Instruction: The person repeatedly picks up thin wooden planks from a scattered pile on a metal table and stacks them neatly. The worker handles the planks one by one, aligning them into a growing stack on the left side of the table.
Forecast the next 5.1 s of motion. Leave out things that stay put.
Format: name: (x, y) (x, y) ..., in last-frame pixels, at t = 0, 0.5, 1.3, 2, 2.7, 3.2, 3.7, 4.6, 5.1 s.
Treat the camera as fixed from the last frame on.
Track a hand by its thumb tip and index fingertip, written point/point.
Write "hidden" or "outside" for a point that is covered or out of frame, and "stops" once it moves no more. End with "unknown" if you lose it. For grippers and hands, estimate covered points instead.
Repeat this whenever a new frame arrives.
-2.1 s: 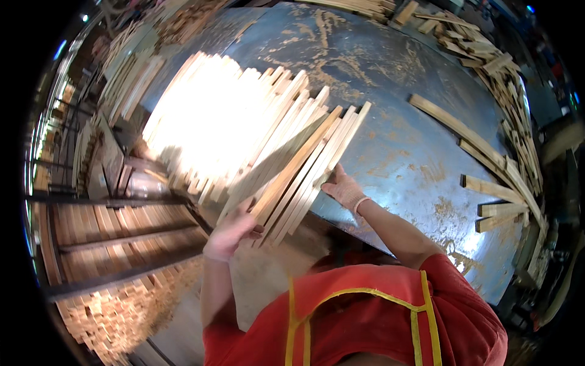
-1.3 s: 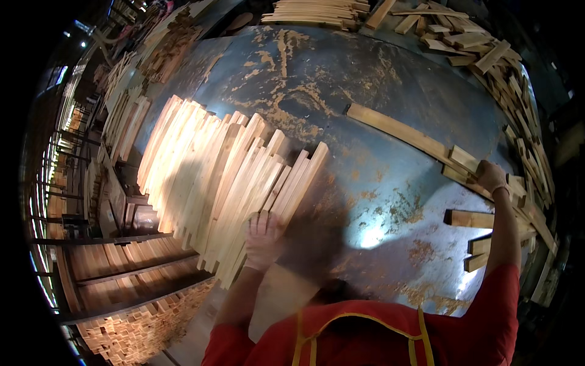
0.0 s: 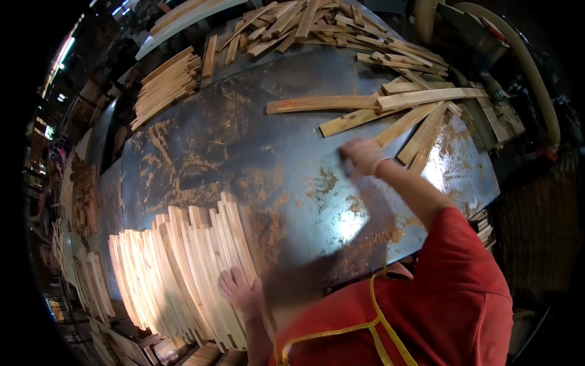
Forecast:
golden wooden plank: (405, 124) (320, 102) (300, 225) (255, 256) (255, 256) hidden hidden hidden hidden
reddish wooden plank: (324, 104) (324, 104) (324, 104) (324, 104) (324, 104) (324, 104) (324, 104) (244, 135) (280, 185)
long wooden plank: hidden hidden hidden (430, 95) (430, 95) (430, 95) (430, 95) (216, 141) (290, 170)
small bunch of wooden planks: (425, 135) (425, 135) (425, 135) (425, 135) (407, 151) (336, 194) (245, 248) hidden hidden
left hand: (256, 281)/(233, 269) (254, 285)/(233, 273) (258, 275)/(235, 262) (254, 274)/(234, 259) (256, 274)/(238, 260) (264, 264)/(242, 252) (269, 274)/(249, 257) (269, 274)/(255, 261) (269, 271)/(255, 255)
right hand: (350, 169)/(347, 159) (326, 119)/(327, 89) (337, 241)/(332, 216) (376, 169)/(367, 155) (422, 144)/(416, 134) (322, 193)/(325, 173) (320, 164)/(313, 149) (250, 149)/(237, 129) (309, 201)/(300, 165)

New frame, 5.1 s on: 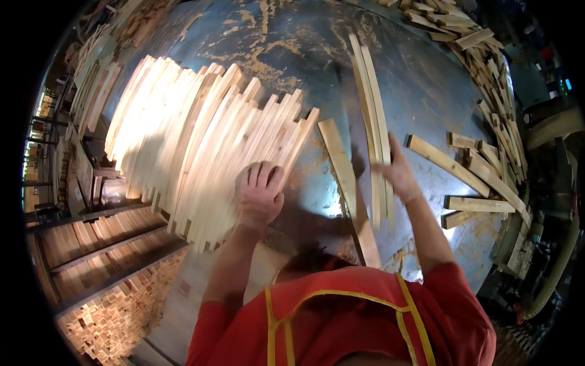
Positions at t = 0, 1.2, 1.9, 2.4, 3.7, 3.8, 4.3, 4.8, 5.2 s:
reddish wooden plank: (367, 133) (290, 160) hidden hidden hidden hidden hidden hidden hidden
pale wooden plank: (350, 190) (303, 182) hidden hidden hidden hidden hidden hidden hidden
long wooden plank: (378, 128) (301, 165) hidden hidden hidden hidden hidden hidden hidden
pair of knotty planks: (450, 165) (450, 165) (414, 156) (386, 188) (299, 200) (299, 200) hidden hidden hidden
thin wooden plank: hidden hidden hidden (469, 182) (425, 159) (419, 189) (324, 216) hidden hidden
left hand: (279, 192)/(281, 168) (293, 215)/(281, 186) (301, 216)/(288, 188) (223, 246)/(208, 238) (185, 192)/(170, 187) (184, 189)/(172, 186) (178, 228)/(163, 229) (275, 264)/(273, 259) (308, 179)/(282, 167)
right hand: (371, 166)/(386, 131) (353, 190)/(356, 173) (427, 171)/(424, 140) (387, 148)/(388, 151) (420, 145)/(428, 144) (420, 163)/(426, 164) (347, 185)/(345, 180) (355, 170)/(370, 157) (356, 174)/(360, 164)

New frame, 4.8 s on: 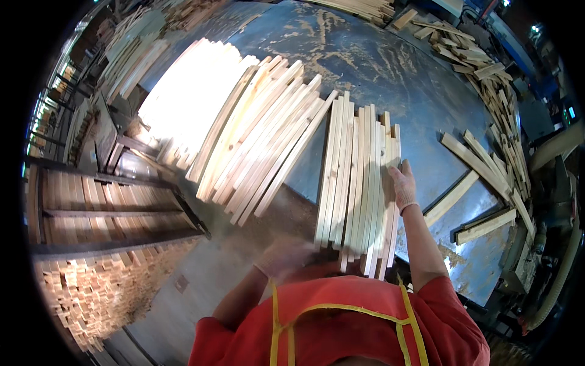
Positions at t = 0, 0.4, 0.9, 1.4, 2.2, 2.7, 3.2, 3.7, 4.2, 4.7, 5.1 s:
large bundle of wooden planks: (360, 183) (359, 173) (444, 70) (350, 180) (327, 173) (330, 172) (330, 172) (326, 157) (289, 118) (245, 102) (245, 102)
yellowish wooden plank: hidden hidden hidden hidden (299, 159) (296, 154) (303, 135) (234, 112) (234, 112) hidden hidden
bark-edged wooden plank: hidden hidden hidden hidden (363, 182) (356, 163) (313, 139) (242, 115) hidden hidden hidden
left hand: (315, 246)/(311, 244) (350, 170)/(325, 160) (408, 100)/(372, 54) (302, 171)/(311, 151) (259, 220)/(266, 220) (279, 197)/(278, 182) (285, 181)/(274, 178) (228, 170)/(201, 153) (189, 139)/(179, 132) (259, 132)/(254, 106) (255, 134)/(254, 109)
right hand: (391, 167)/(401, 160) (391, 171)/(392, 166) (477, 118)/(479, 107) (376, 212)/(389, 189) (335, 231)/(336, 225) (333, 234)/(329, 220) (304, 217)/(307, 195) (337, 194)/(352, 180) (282, 159)/(290, 156) (288, 114)/(300, 106) (350, 112)/(359, 106)

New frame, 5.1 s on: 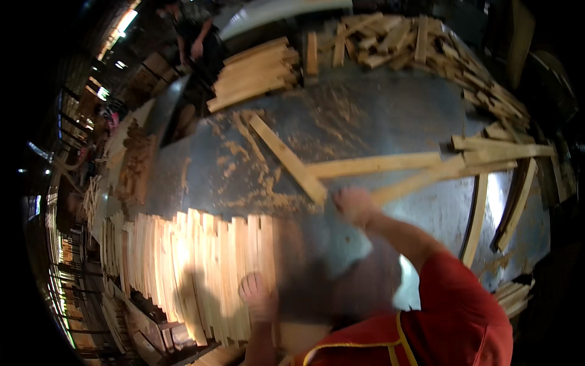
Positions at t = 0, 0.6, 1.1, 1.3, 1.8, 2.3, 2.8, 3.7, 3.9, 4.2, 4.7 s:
wooden plank: (287, 158) (287, 158) (287, 158) (287, 158) (287, 158) (287, 158) (278, 161) (279, 265) hidden hidden hidden
wooden plank: (373, 166) (373, 166) (373, 166) (373, 166) (373, 166) (373, 166) (373, 166) (398, 200) (392, 200) (357, 216) (347, 238)
wooden plank: (419, 180) (391, 257) (330, 247) (329, 239) (315, 247) (280, 278) hidden hidden hidden hidden hidden
wooden plank: (507, 154) (507, 154) (440, 156) (435, 162) (436, 218) (325, 250) (277, 270) hidden hidden hidden hidden
pair of wooden planks: hidden hidden hidden hidden (498, 207) (498, 207) (498, 207) (498, 207) (498, 207) (498, 207) (460, 236)
left hand: (275, 291)/(257, 274) (308, 286)/(292, 265) (330, 275)/(310, 259) (330, 278)/(310, 262) (319, 282)/(302, 264) (308, 292)/(292, 276) (285, 294)/(275, 287) (294, 286)/(279, 267) (336, 267)/(319, 244) (379, 242)/(354, 221) (352, 272)/(344, 247)
right hand: (339, 215)/(342, 200) (369, 246)/(386, 229) (415, 176)/(412, 154) (423, 175)/(418, 153) (425, 229)/(425, 206) (315, 248)/(325, 248) (296, 212)/(300, 189) (402, 227)/(407, 214) (421, 229)/(424, 221) (465, 202)/(476, 191) (448, 234)/(471, 218)

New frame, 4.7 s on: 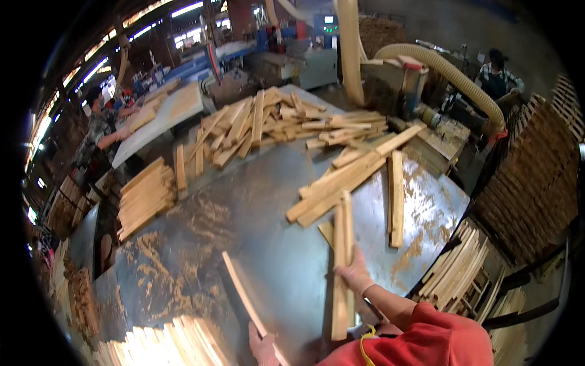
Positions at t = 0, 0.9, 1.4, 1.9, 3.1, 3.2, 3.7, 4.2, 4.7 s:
wooden plank: (252, 311) (219, 356) hidden hidden hidden hidden hidden hidden hidden
pair of wooden planks: (344, 265) (230, 354) hidden hidden hidden hidden hidden hidden hidden
wooden plank: (329, 236) (329, 236) (300, 288) (245, 365) hidden hidden hidden hidden hidden
brownish wooden plank: hidden hidden (218, 341) outside outside stops
wooden plank: hidden (322, 193) (322, 193) (322, 193) (238, 357) (235, 352) hidden hidden hidden
wooden plank: hidden hidden hidden hidden (353, 262) (353, 262) (338, 286) (321, 292) (272, 333)
pair of wooden planks: (396, 199) (396, 199) (396, 199) (396, 199) (396, 199) (396, 199) (396, 199) (383, 221) (279, 326)
left hand: (271, 335)/(255, 319) outside outside/(237, 357) outside (254, 364)/(232, 356) outside/(231, 358) (287, 348)/(266, 332) (319, 331)/(306, 321) (302, 358)/(287, 349)
right hand: (335, 269)/(353, 245) (316, 287)/(318, 273) (298, 292)/(296, 277) (248, 365)/(249, 356) outside outside/(273, 365) (336, 288)/(329, 279) (377, 234)/(383, 220) (297, 347)/(295, 328)

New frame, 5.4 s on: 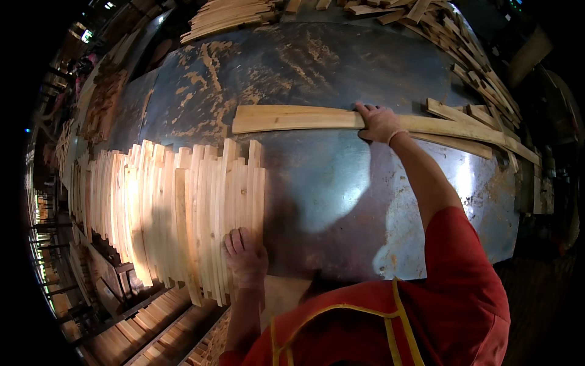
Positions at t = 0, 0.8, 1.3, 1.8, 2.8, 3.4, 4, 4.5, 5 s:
pair of long wooden planks: (315, 118) (261, 209) (262, 209) hidden hidden hidden hidden hidden hidden
wooden plank: hidden (422, 157) (393, 180) (363, 189) (284, 217) hidden hidden hidden hidden
wooden plank: hidden (516, 128) (516, 128) (457, 83) (357, 211) (276, 205) hidden hidden hidden
wooden plank: hidden hidden hidden hidden (460, 129) (458, 121) (431, 154) (282, 213) (285, 205)
wooden plank: hidden hidden hidden hidden (467, 142) (467, 142) (467, 142) (467, 142) (438, 182)
left hand: (259, 248)/(243, 229) (276, 237)/(257, 217) (331, 241)/(318, 212) (325, 263)/(316, 246) (279, 267)/(262, 251) (281, 251)/(268, 236) (281, 256)/(267, 241) (291, 255)/(279, 235) (285, 257)/(275, 241)
right hand: (360, 135)/(358, 106) (284, 254)/(276, 238) (369, 205)/(362, 194) (451, 125)/(462, 110) (347, 181)/(352, 185) (431, 120)/(446, 113) (416, 173)/(435, 155) (299, 258)/(291, 242) (439, 198)/(440, 171)

